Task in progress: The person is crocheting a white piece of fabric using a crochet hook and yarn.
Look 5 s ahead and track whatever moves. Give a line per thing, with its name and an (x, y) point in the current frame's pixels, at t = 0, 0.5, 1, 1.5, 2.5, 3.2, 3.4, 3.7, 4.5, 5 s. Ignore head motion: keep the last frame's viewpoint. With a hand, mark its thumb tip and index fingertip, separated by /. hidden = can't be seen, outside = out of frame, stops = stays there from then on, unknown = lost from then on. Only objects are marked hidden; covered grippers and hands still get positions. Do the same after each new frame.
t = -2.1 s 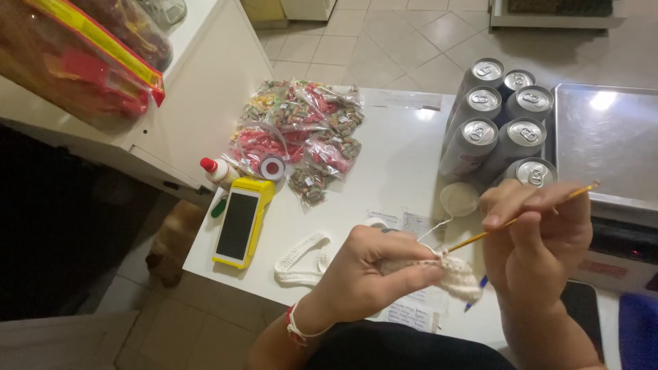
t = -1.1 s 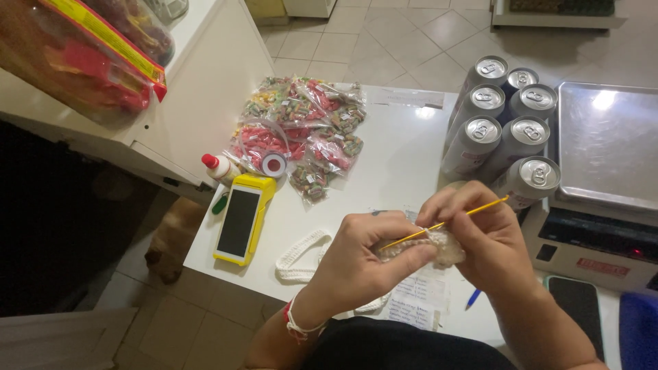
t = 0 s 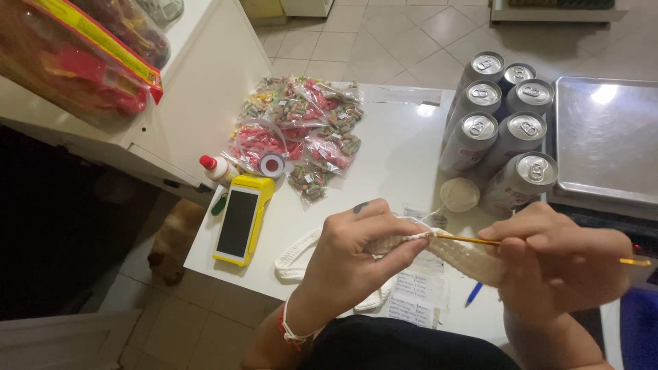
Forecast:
yellow crochet hook: (524, 247) (473, 260) (447, 241) (517, 225) (489, 228) (470, 239) (518, 223) (512, 218) (459, 219) (511, 222)
white crocheted strip: (452, 254) (444, 250) (440, 234) (455, 238) (450, 230) (457, 238) (453, 261) (443, 284) (436, 247) (440, 245)
left hand: (424, 243)/(426, 229) (420, 228)/(421, 220) (432, 232)/(430, 220) (432, 246)/(432, 231) (441, 252)/(445, 239) (443, 248)/(453, 223) (441, 259)/(439, 257) (436, 277)/(442, 271) (429, 250)/(424, 243) (424, 248)/(423, 236)
right hand: (511, 232)/(545, 241) (487, 269)/(527, 294) (449, 260)/(470, 272) (523, 227)/(536, 219) (497, 224)/(509, 224) (488, 248)/(505, 246) (520, 226)/(529, 216) (519, 217)/(524, 208) (464, 220)/(465, 220) (515, 218)/(532, 215)

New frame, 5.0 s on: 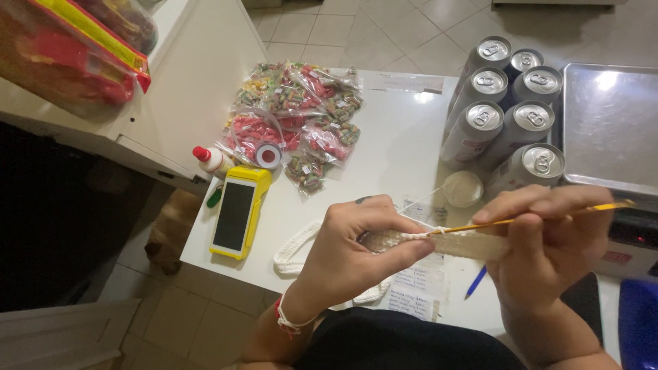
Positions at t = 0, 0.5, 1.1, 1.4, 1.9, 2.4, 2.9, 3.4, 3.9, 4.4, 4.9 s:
yellow crochet hook: (522, 219) (466, 250) (537, 216) (511, 212) (461, 231) (522, 206) (478, 195) (535, 213) (466, 244) (501, 222) (479, 205)
white crocheted strip: (447, 244) (443, 232) (458, 237) (465, 233) (441, 228) (457, 274) (450, 248) (443, 218) (437, 204) (450, 218) (442, 214)
left hand: (430, 246)/(429, 234) (430, 227)/(424, 219) (436, 240)/(442, 235) (434, 226)/(441, 204) (443, 233)/(451, 204) (439, 267)/(442, 270) (437, 249)/(434, 248) (442, 231)/(439, 221) (426, 217)/(423, 209) (448, 238)/(446, 223) (441, 229)/(443, 217)
right hand: (527, 215)/(544, 212) (469, 264)/(487, 270) (554, 213)/(561, 211) (519, 208)/(526, 209) (465, 239)/(482, 243) (534, 202)/(529, 197) (487, 178)/(491, 194) (536, 214)/(546, 206) (487, 262)/(500, 274) (516, 232)/(524, 218) (493, 194)/(498, 200)

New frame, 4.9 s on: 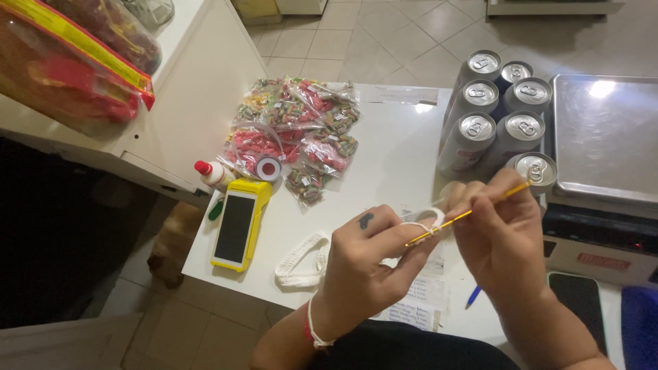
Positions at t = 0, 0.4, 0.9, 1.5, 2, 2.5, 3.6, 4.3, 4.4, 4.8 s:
yellow crochet hook: (467, 214) (436, 239) (509, 211) (468, 206) (478, 209) (491, 207) (464, 208) (407, 158) (410, 159) (466, 178)
white crocheted strip: (432, 223) (443, 217) (449, 268) (434, 276) (432, 272) (434, 262) (423, 238) (406, 198) (408, 197) (423, 221)
left hand: (431, 237)/(433, 226) (427, 220)/(418, 221) (437, 268)/(442, 260) (429, 270)/(428, 270) (429, 265)/(424, 266) (430, 257)/(424, 260) (413, 232)/(412, 237) (364, 194)/(373, 202) (367, 192)/(375, 208) (410, 203)/(418, 221)
right hand: (480, 203)/(485, 208) (446, 263)/(458, 266) (519, 209)/(515, 203) (473, 188)/(474, 201) (490, 188)/(495, 196) (500, 195)/(501, 198) (437, 249)/(435, 225) (457, 201)/(464, 182) (459, 195)/(467, 174) (439, 223)/(415, 187)

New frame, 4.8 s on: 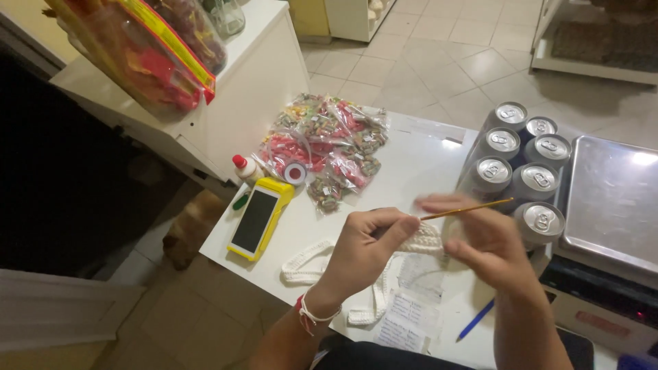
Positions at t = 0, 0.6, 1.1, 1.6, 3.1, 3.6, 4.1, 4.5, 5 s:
yellow crochet hook: (467, 209) (491, 236) (486, 239) (540, 273) (526, 262) (474, 283) (539, 264) (530, 266) (471, 255)
white crocheted strip: (424, 238) (445, 263) (459, 275) (472, 289) (488, 298) (461, 274) (472, 310) (459, 336) (456, 285)
left hand: (415, 221)/(419, 238) (444, 242)/(444, 262) (440, 282)/(439, 263) (446, 282)/(451, 269) (462, 296)/(465, 287) (460, 279)/(463, 254) (460, 309)/(462, 304) (448, 320)/(452, 319) (447, 289)/(447, 286)
right hand: (437, 243)/(423, 209) (456, 242)/(436, 228) (474, 242)/(484, 236) (520, 261)/(547, 270) (531, 259)/(536, 256) (466, 290)/(490, 303) (538, 270)/(541, 259) (533, 266)/(535, 260) (484, 250)/(479, 256)

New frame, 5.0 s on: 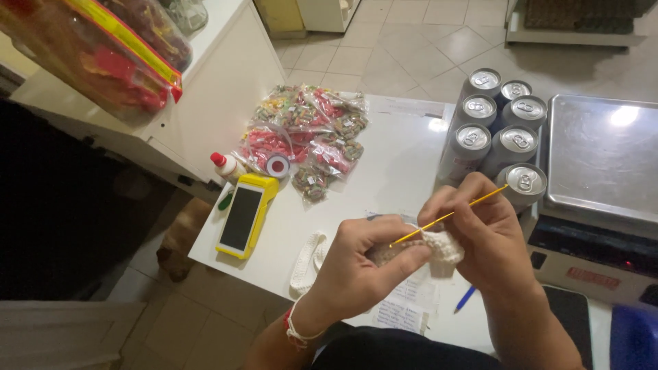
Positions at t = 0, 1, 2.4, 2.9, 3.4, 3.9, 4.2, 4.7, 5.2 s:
yellow crochet hook: (449, 215) (514, 240) (504, 221) (443, 246) (515, 214) (491, 214) (455, 212) (501, 216) (525, 249)
white crocheted strip: (437, 247) (448, 250) (461, 254) (426, 233) (451, 267) (440, 297) (441, 252) (449, 250) (451, 252)
left hand: (428, 252)/(429, 250) (425, 246)/(422, 234) (432, 256)/(438, 247) (428, 232)/(418, 228) (440, 271)/(445, 258) (429, 285)/(436, 283) (429, 256)/(430, 251) (431, 254)/(423, 240) (428, 246)/(423, 237)
right hand: (461, 207)/(457, 215) (510, 233)/(540, 238) (521, 209)/(525, 212) (450, 271)/(477, 282) (522, 213)/(521, 207) (497, 200)/(497, 200) (461, 197)/(470, 208) (504, 211)/(504, 209) (515, 245)/(551, 242)

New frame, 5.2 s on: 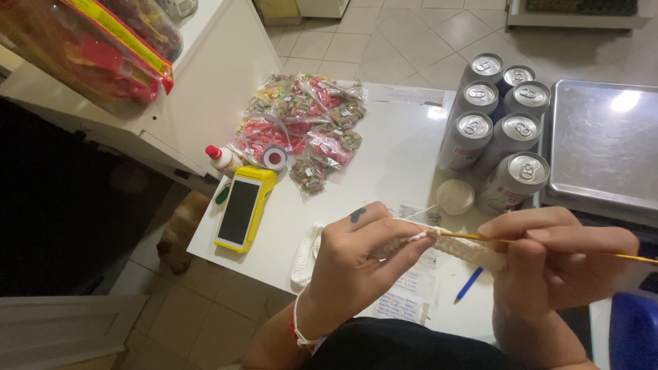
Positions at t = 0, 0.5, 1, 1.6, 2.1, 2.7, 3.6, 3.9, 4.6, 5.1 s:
yellow crochet hook: (529, 244) (496, 259) (492, 244) (504, 232) (504, 232) (503, 211) (468, 200) (420, 184) (397, 155) (402, 150)
white crocheted strip: (452, 248) (446, 242) (464, 253) (471, 251) (462, 247) (442, 296) (424, 234) (405, 225) (419, 190) (424, 191)
left hand: (427, 241)/(423, 232) (427, 232)/(421, 224) (441, 258)/(452, 229) (437, 237)/(439, 219) (435, 252)/(446, 221) (430, 281)/(434, 281) (418, 229)/(418, 248) (376, 218)/(377, 238) (367, 195)/(371, 215) (368, 193)/(374, 211)
right hand: (519, 240)/(556, 236) (494, 246)/(482, 250) (518, 259)/(543, 243) (517, 221)/(533, 222) (513, 239)/(514, 226) (516, 199)/(512, 199) (414, 242)/(416, 216) (434, 218)/(437, 205) (487, 163)/(494, 153) (492, 185)/(488, 164)

